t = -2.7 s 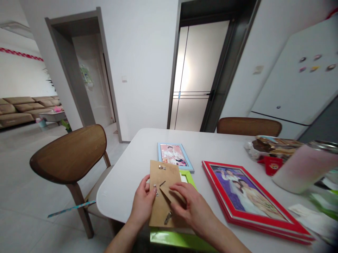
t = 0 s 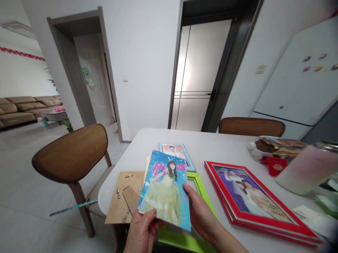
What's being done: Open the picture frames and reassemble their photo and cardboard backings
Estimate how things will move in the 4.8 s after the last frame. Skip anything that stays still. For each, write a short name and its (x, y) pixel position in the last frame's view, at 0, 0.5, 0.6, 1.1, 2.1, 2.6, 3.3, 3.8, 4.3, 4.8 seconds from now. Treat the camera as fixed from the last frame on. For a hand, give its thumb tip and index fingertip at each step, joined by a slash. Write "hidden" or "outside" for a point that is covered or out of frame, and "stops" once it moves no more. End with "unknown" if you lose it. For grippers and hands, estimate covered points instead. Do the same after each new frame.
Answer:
green picture frame: (189, 209) (189, 209) (189, 209) (189, 209) (189, 209) (189, 209) (184, 205) (183, 203) (184, 203) (181, 201)
larger brown cardboard backing: (128, 197) (128, 197) (128, 197) (128, 197) (131, 196) (137, 185) (184, 202) (181, 200) stops
photo of girl in yellow dress: (166, 190) (184, 192) (204, 200) (201, 206) (185, 205) (185, 205) hidden hidden hidden hidden
left hand: (158, 206)/(155, 195) (165, 207)/(168, 192) (176, 214)/(185, 195) (177, 232)/(176, 222) (124, 224)/(130, 199) (121, 210)/(128, 194) (191, 249)/(186, 212) (178, 252)/(176, 233) (177, 252)/(176, 233) (174, 247)/(174, 230)
right hand: (182, 183)/(172, 177) (197, 181)/(184, 181) (195, 182)/(179, 182) (207, 189)/(206, 178) (195, 194)/(192, 179) unknown

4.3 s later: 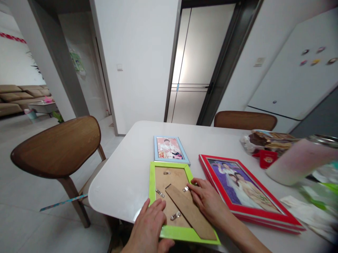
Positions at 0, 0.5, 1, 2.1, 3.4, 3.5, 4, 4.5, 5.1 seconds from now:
green picture frame: (177, 198) (174, 196) (175, 195) (174, 199) (238, 179) (242, 179) (241, 182) (241, 184) (241, 184)
photo of girl in yellow dress: hidden hidden hidden hidden (235, 177) (239, 178) (239, 180) (241, 183) (241, 183)
light blue picture frame: (170, 149) (170, 149) (170, 149) (170, 149) (170, 149) (170, 149) (170, 149) (175, 181) (165, 184)
pink portrait photo with cream paper back: (170, 148) (170, 148) (170, 148) (170, 148) (170, 148) (170, 148) (170, 148) (174, 179) hidden
left hand: (169, 247)/(168, 227) (166, 242)/(166, 225) (166, 240)/(166, 224) (167, 248)/(165, 223) (230, 205)/(212, 178) (238, 209)/(229, 188) (202, 183)/(195, 166) (188, 238)/(184, 203) (154, 195)/(144, 177)
right hand: (192, 190)/(186, 188) (183, 221)/(173, 213) (182, 225)/(170, 220) (166, 168)/(167, 172) unknown

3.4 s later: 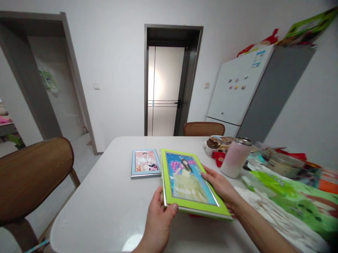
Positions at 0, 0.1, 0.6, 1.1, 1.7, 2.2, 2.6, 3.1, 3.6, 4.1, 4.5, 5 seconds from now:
green picture frame: (189, 181) (199, 181) (202, 183) stops
photo of girl in yellow dress: (188, 180) (198, 180) (201, 182) stops
light blue picture frame: (146, 162) (146, 162) (146, 162) (151, 195) (139, 199) (144, 206) (143, 206) (142, 205) (142, 208) (142, 204) (142, 203) (140, 209)
smaller brown cardboard backing: hidden hidden hidden hidden (137, 198) (140, 205) (140, 205) (140, 205) (140, 205) (140, 205) (141, 201) (132, 197)
pink portrait photo with cream paper back: (146, 162) (146, 162) (146, 162) (151, 192) hidden hidden hidden hidden hidden hidden hidden hidden
left hand: (182, 205)/(172, 185) (192, 208)/(187, 190) (172, 191)/(166, 176) (162, 251)/(157, 215) (123, 212)/(116, 196) (126, 241)/(122, 217) (135, 245)/(133, 223) (135, 245)/(131, 236) (135, 244)/(130, 236) (136, 241)/(132, 231) (134, 240)/(133, 227) (123, 204)/(119, 191)

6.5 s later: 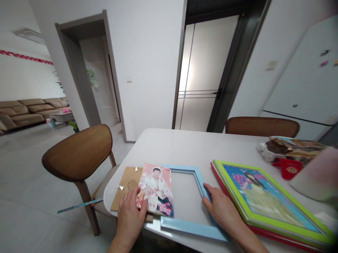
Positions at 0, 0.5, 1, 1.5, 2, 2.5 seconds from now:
pink portrait photo with cream paper back: (156, 189) (158, 191) (166, 174) (195, 197) (188, 194) (184, 193)
left hand: (143, 198)/(142, 188) (148, 205)/(148, 192) (159, 197)/(164, 179) (163, 206)/(158, 188) (130, 223)/(130, 201) (126, 220)/(128, 204)
right hand: (205, 195)/(203, 183) (187, 194)/(184, 182) (173, 180)/(175, 168) (200, 187)/(201, 175) (198, 183)/(196, 174) (185, 206)/(181, 191)

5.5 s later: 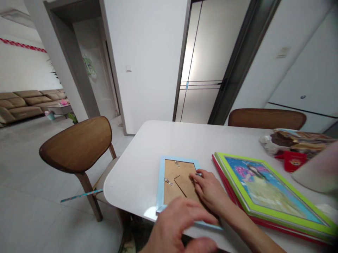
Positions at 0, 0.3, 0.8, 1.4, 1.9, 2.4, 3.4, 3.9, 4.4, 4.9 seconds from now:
green picture frame: (264, 188) (264, 188) (264, 188) (264, 188) (264, 188) (264, 188) (237, 182) (178, 153) (182, 149) (182, 149)
light blue picture frame: (183, 188) (185, 188) (182, 187) (183, 189) (183, 188) (205, 167) (240, 172) (179, 144) (182, 143) (182, 143)
smaller brown cardboard backing: (183, 187) (183, 187) (183, 187) (183, 187) (183, 187) (201, 160) hidden hidden hidden hidden
pink portrait photo with cream paper back: hidden hidden hidden hidden hidden hidden (239, 170) (178, 143) (182, 141) (182, 141)
red picture frames: (260, 200) (260, 200) (260, 200) (260, 200) (260, 200) (260, 200) (240, 202) (180, 165) stops
left hand: (194, 235)/(193, 216) (175, 220)/(176, 210) (176, 220)/(177, 209) (177, 223)/(176, 210) (180, 225)/(177, 208) (203, 194)/(198, 194) (217, 192)/(214, 168) (166, 158)/(164, 150) (198, 147)/(179, 125) (168, 139)/(183, 160)
right hand: (196, 183)/(189, 177) (199, 184)/(191, 181) (175, 183)/(169, 181) (178, 164)/(177, 165) (177, 161)/(178, 164) (211, 177)/(192, 179) (263, 179)/(250, 178) (192, 146)/(189, 144) (199, 148)/(202, 125) (201, 143)/(197, 165)

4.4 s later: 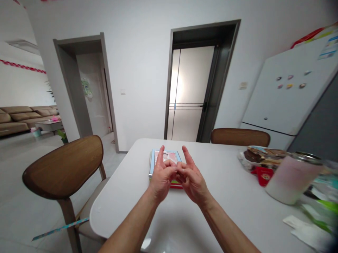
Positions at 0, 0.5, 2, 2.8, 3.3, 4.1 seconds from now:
light blue picture frame: (167, 163) (167, 163) (186, 235) (176, 230) stops
smaller brown cardboard backing: hidden hidden (186, 233) (173, 229) stops
left hand: (178, 168)/(164, 147) (155, 160)/(168, 179) outside (155, 230)/(154, 205) stops
right hand: (179, 168)/(182, 148) (182, 164)/(179, 184) (199, 212)/(191, 202) (190, 216)/(185, 213) (168, 197)/(165, 196) (168, 232)/(161, 222)

